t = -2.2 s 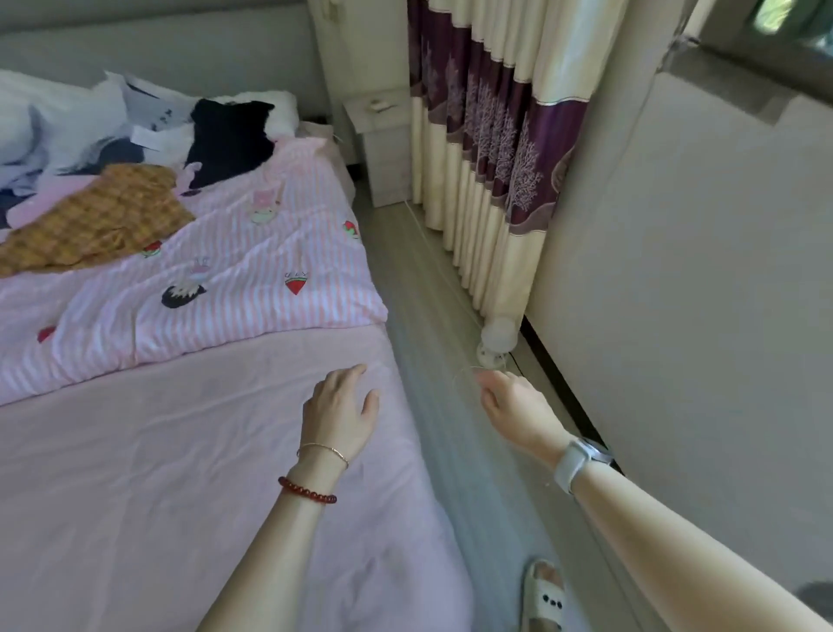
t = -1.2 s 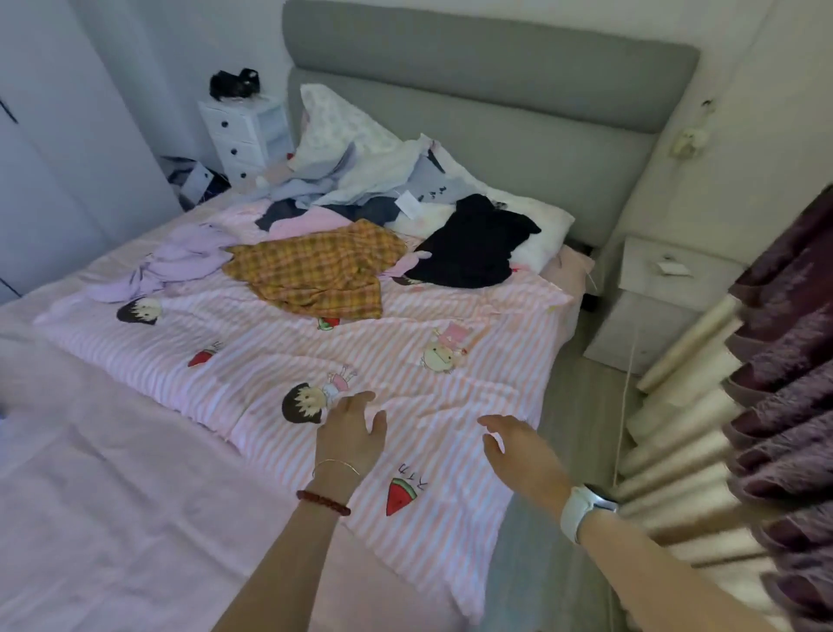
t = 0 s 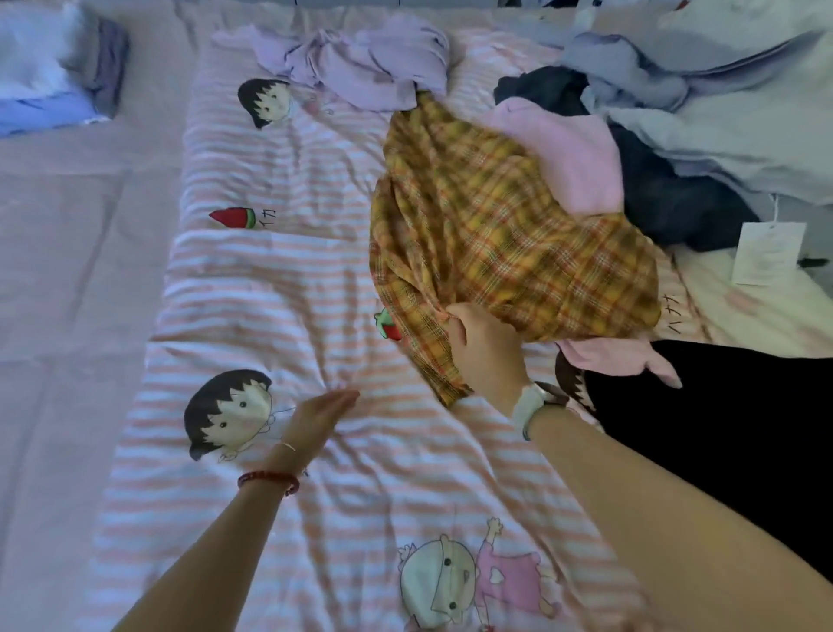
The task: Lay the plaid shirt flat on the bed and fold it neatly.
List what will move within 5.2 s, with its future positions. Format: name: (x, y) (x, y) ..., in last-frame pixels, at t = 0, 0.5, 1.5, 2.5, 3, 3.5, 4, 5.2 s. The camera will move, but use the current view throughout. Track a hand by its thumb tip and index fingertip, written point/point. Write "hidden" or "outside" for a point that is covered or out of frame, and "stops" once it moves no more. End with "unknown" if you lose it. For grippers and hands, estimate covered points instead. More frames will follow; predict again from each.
yellow plaid shirt: (488, 248) (439, 466) outside (347, 436) (361, 401) (358, 451) (362, 441) (471, 352)
left hand: (356, 396)/(358, 381) (338, 507)/(345, 479) (167, 547)/(169, 579) (125, 616)/(121, 569) (344, 532)/(339, 454) outside (406, 431)/(420, 405) unknown
right hand: (455, 310)/(447, 304) (468, 580)/(484, 517) outside outside (405, 504)/(443, 445) outside (455, 495)/(494, 460) unknown

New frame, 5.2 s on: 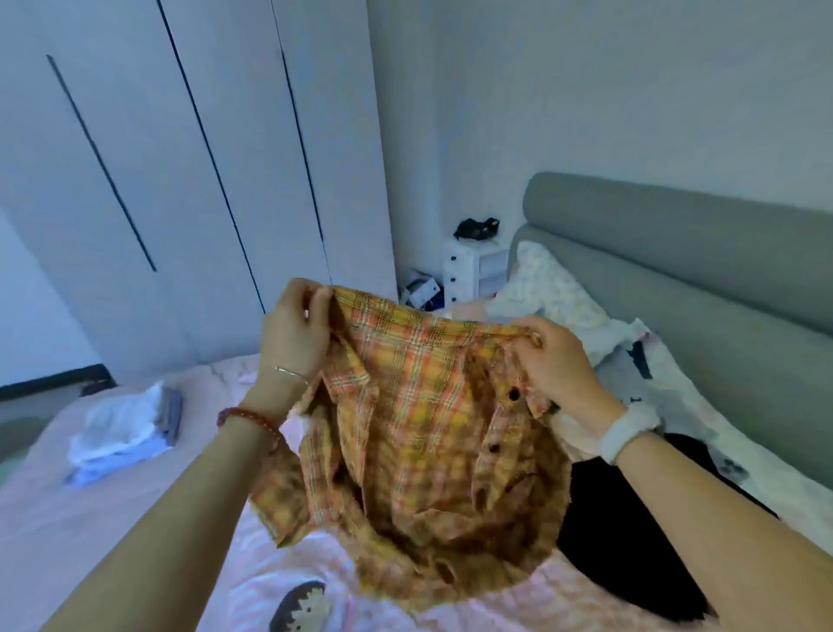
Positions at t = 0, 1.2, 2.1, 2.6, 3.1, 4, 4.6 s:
yellow plaid shirt: (423, 443) (452, 527) (398, 593) (402, 625) (407, 625) (414, 631) outside
left hand: (323, 284)/(325, 296) (209, 229)/(129, 218) (292, 450)/(272, 431) outside outside outside outside
right hand: (517, 332)/(500, 327) (690, 185)/(662, 142) (359, 428)/(358, 405) outside/(415, 626) outside/(441, 626) outside outside

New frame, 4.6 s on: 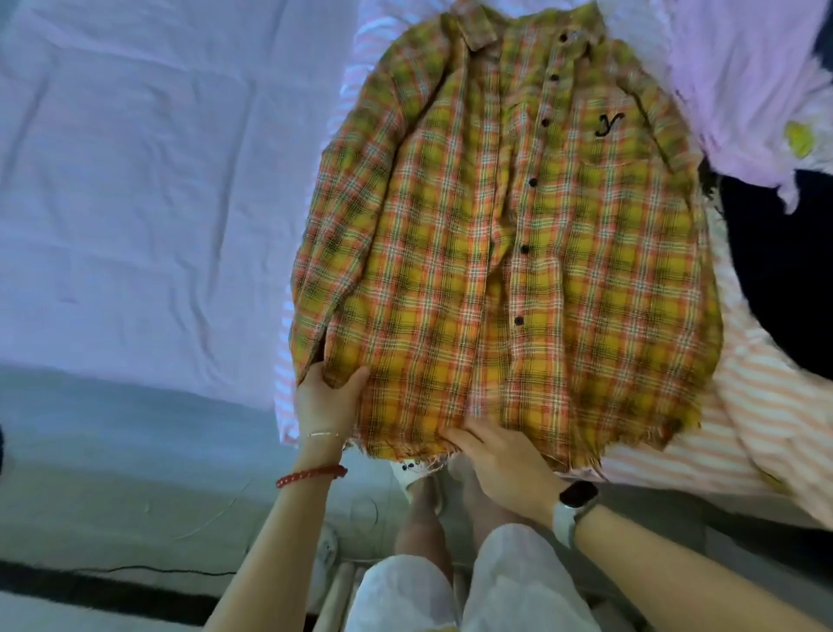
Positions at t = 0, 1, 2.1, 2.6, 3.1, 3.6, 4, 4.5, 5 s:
yellow plaid shirt: (510, 241) (505, 239) (505, 244) (503, 241) (503, 241) (515, 194) (517, 148) (505, 167) (506, 205)
left hand: (363, 365)/(335, 362) (406, 408)/(409, 374) (483, 374)/(461, 371) (454, 353)/(448, 349) (483, 146)/(479, 145) (494, 30)/(509, 6) outside (487, 69)/(487, 58) (505, 173)/(502, 179)
right hand: (471, 453)/(440, 423) (489, 419)/(487, 403) (543, 422)/(532, 397) (546, 366)/(537, 342) (557, 127)/(548, 122) (565, 43)/(552, 35) outside (553, 59)/(547, 36) (492, 222)/(506, 222)

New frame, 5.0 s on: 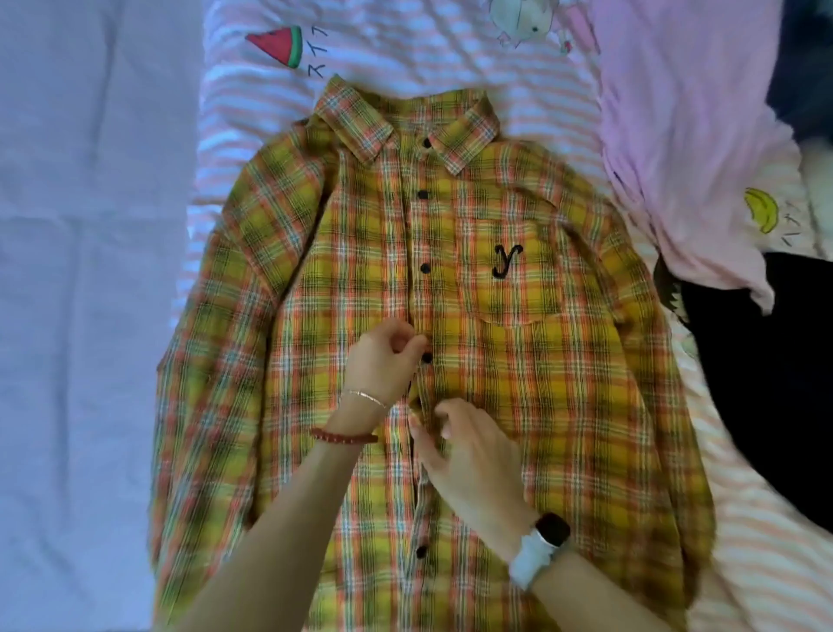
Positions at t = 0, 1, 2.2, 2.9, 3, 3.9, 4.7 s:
yellow plaid shirt: (427, 378) (434, 399) (540, 354) (683, 301) (679, 300) (799, 385) (416, 439)
left hand: (420, 332)/(417, 340) (394, 351)/(385, 348) (714, 269)/(709, 233) (780, 194)/(766, 193) (793, 188)/(769, 184) (711, 272)/(719, 281) (298, 424)/(307, 433)
right hand: (410, 419)/(430, 401) (407, 503)/(407, 457) outside outside outside outside (457, 430)/(453, 386)

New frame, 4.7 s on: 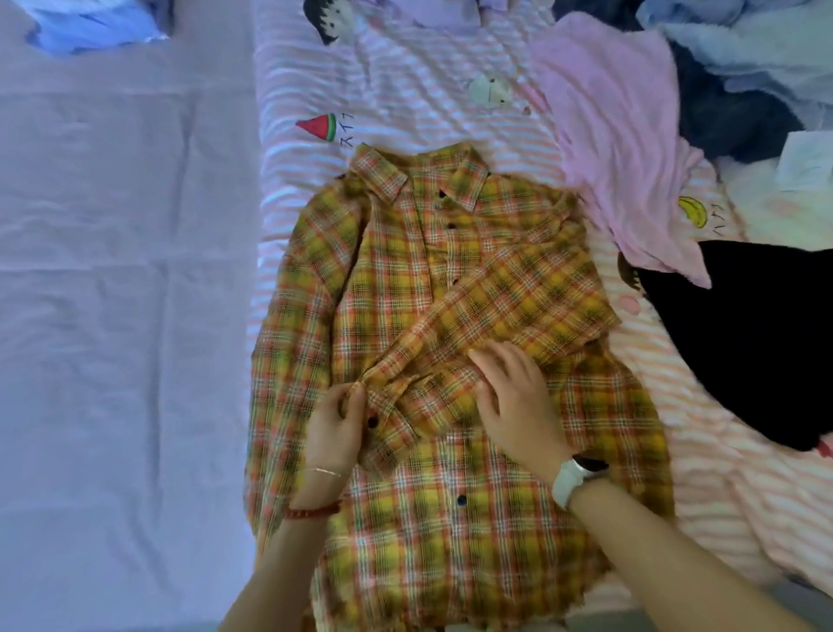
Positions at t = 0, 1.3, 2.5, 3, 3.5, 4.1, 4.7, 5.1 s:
yellow plaid shirt: (449, 391) (412, 367) (353, 295) (383, 310) (376, 343) (466, 388) (464, 394) (468, 357)
left hand: (361, 385)/(366, 396) (60, 349)/(58, 357) (44, 374)/(65, 381) (270, 350)/(266, 336) (322, 300)/(331, 289) (516, 451)/(515, 414) (455, 420)/(436, 390) (399, 239)/(394, 233)
right hand: (479, 379)/(472, 348) (260, 387)/(246, 352) (236, 306)/(227, 302) (317, 236)/(329, 260) (436, 199)/(427, 227) (647, 422)/(645, 429) (561, 433)/(558, 424) (523, 254)/(507, 240)

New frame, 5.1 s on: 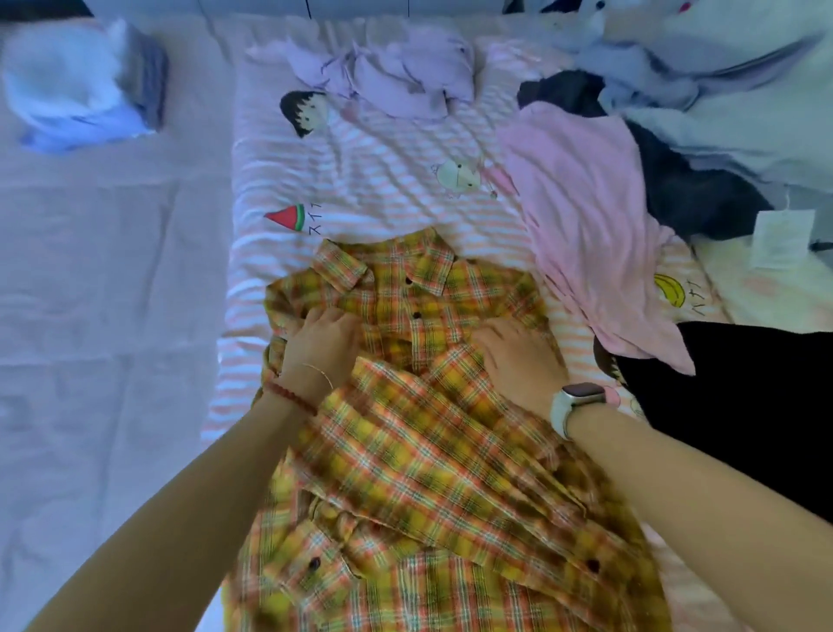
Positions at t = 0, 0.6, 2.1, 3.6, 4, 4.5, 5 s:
yellow plaid shirt: (429, 456) (410, 374) (439, 543) (435, 531) (436, 527) (426, 423) (426, 464)
left hand: (356, 331)/(354, 322) (372, 238)/(375, 240) (306, 604)/(322, 589) (287, 384)/(273, 360) (308, 434)/(289, 393) (258, 285)/(246, 267) (256, 576)/(279, 533)
right hand: (484, 343)/(469, 327) (399, 245)/(402, 248) (607, 529)/(590, 511) (525, 382)/(519, 356) (512, 389)/(503, 357) (571, 265)/(585, 268) (602, 561)/(580, 516)

